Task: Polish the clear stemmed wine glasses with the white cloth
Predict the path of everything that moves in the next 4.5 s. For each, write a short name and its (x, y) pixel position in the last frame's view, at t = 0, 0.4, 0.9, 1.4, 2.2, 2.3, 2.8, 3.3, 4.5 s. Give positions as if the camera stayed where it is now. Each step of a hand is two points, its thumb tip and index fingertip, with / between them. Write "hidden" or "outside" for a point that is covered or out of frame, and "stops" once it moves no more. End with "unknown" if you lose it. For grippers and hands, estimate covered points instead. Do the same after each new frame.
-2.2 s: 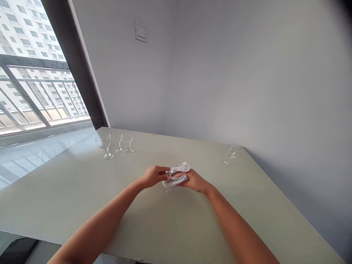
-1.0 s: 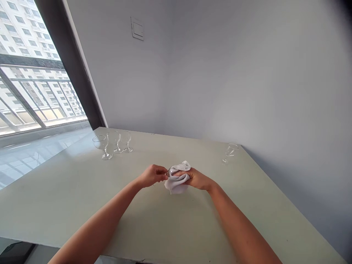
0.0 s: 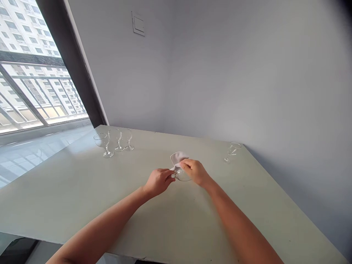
white cloth: (179, 161) (174, 172) (176, 174) (178, 179) (174, 181) (176, 181) (163, 197) (179, 212) (179, 212)
clear stemmed wine glass: (179, 172) (173, 163) (180, 159) (166, 168) (156, 160) (157, 161) (153, 159) (173, 163) (222, 151)
left hand: (174, 178)/(174, 178) (170, 171)/(171, 165) (168, 170)/(172, 162) (173, 172)/(175, 167) (166, 162)/(166, 164) (167, 164)/(166, 164) (163, 161)/(161, 162) (177, 176)/(174, 166) (177, 185)/(180, 183)
right hand: (181, 163)/(178, 170) (184, 161)/(173, 161) (177, 166)/(175, 166) (177, 167)/(171, 169) (176, 168)/(172, 169) (179, 165)/(171, 169) (170, 173)/(169, 183) (173, 171)/(172, 172) (217, 156)/(219, 156)

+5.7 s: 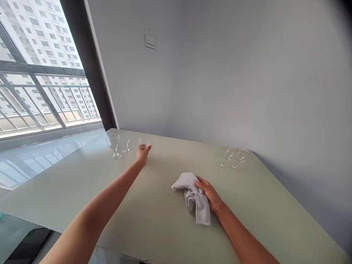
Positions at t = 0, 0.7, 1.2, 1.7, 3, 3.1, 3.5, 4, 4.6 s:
white cloth: (193, 196) (193, 189) (193, 196) (197, 201) (197, 185) (202, 180) (192, 179) (205, 197) (187, 185)
clear stemmed wine glass: hidden (182, 176) (183, 180) (182, 191) (184, 184) (183, 178) (179, 180) (191, 188) (188, 176)
right hand: (195, 183)/(192, 179) (192, 187)/(190, 173) (188, 187)/(187, 187) (193, 198)/(192, 198) (194, 190)/(189, 191) (200, 182)/(195, 177) (186, 193)/(182, 181) (197, 181)/(194, 188) (193, 183)/(188, 175)

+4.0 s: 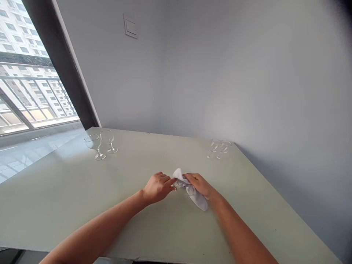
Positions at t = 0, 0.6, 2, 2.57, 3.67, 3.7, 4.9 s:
white cloth: (190, 189) (173, 180) (190, 175) (171, 193) (169, 196) (167, 198) (167, 210)
clear stemmed wine glass: (179, 183) (176, 171) (161, 167) (164, 166) (153, 165) (153, 165) (226, 159)
left hand: (175, 188)/(175, 182) (170, 182)/(171, 163) (168, 168)/(166, 163) (170, 173)/(170, 175) (165, 169)/(159, 165) (164, 169)/(159, 165) (174, 181)/(173, 176)
right hand: (185, 175)/(183, 182) (181, 177)/(176, 170) (191, 170)/(189, 171) (177, 186)/(174, 187) (172, 201)/(167, 195) (172, 201)/(167, 195) (222, 165)/(221, 167)

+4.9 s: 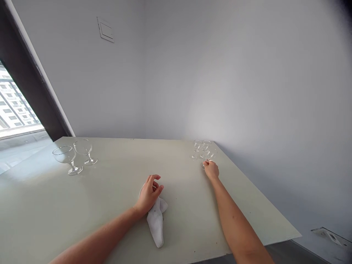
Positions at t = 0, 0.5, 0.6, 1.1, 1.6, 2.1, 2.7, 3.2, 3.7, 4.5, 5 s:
white cloth: (157, 219) (157, 219) (157, 219) (150, 215) (155, 202) (176, 181) (161, 197) (168, 198) (165, 193) (177, 165) (163, 169)
clear stemmed wine glass: (86, 151) (86, 151) (86, 151) (86, 151) (117, 158) (148, 164) (158, 182) (156, 189) (160, 185) (157, 176) (159, 177)
left hand: (161, 185)/(160, 181) (155, 180)/(155, 176) (148, 175)/(147, 171) (100, 164)/(89, 165) unknown
right hand: (206, 163)/(205, 165) (207, 163)/(207, 162) (205, 163)/(204, 162) (152, 207)/(162, 205) (159, 191)/(163, 193) (182, 169)/(183, 167) (160, 194)/(159, 193) (167, 199)/(166, 196) (166, 199)/(161, 192) (180, 174)/(171, 169) (163, 183)/(156, 179)

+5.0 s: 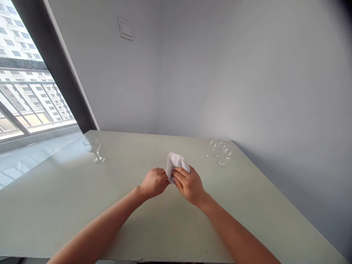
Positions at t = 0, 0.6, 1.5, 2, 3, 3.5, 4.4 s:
white cloth: (177, 165) (177, 171) (175, 190) (177, 183) (184, 178) (171, 196) (184, 199)
clear stemmed wine glass: (173, 172) (178, 166) (169, 172) (166, 169) (164, 170) (161, 164) (215, 156)
left hand: (169, 179)/(166, 184) (168, 174)/(172, 160) (173, 176)/(171, 165) (172, 172)/(167, 164) (166, 167)/(165, 163) (167, 170)/(160, 160) (181, 194)/(184, 185)
right hand: (176, 178)/(169, 174) (190, 167)/(180, 164) (174, 180)/(171, 182) (174, 177)/(173, 177) (186, 167)/(178, 171) (172, 179)/(173, 187) (210, 160)/(209, 164)

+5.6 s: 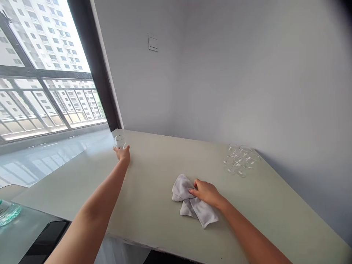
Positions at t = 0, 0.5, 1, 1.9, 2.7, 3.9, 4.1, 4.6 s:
white cloth: (192, 201) (197, 180) (188, 175) (189, 188) (196, 179) (209, 165) (192, 169) (195, 172)
wide clear stemmed glass: (121, 144) (162, 148) (182, 167) (182, 180) (189, 171) (185, 172) (186, 172) (193, 170)
left hand: (129, 146)/(117, 146) (164, 155)/(159, 148) (181, 172)/(180, 160) (183, 191)/(183, 185) (185, 177)/(185, 175) (182, 172)/(180, 179) (181, 175)/(177, 178) (184, 176)/(185, 166)
right hand: (191, 190)/(195, 190) (199, 169)/(200, 168) (190, 176)/(187, 175) (189, 195)/(185, 191) (195, 178)/(193, 178) (208, 173)/(203, 172) (190, 184)/(188, 180) (202, 166)/(195, 168)

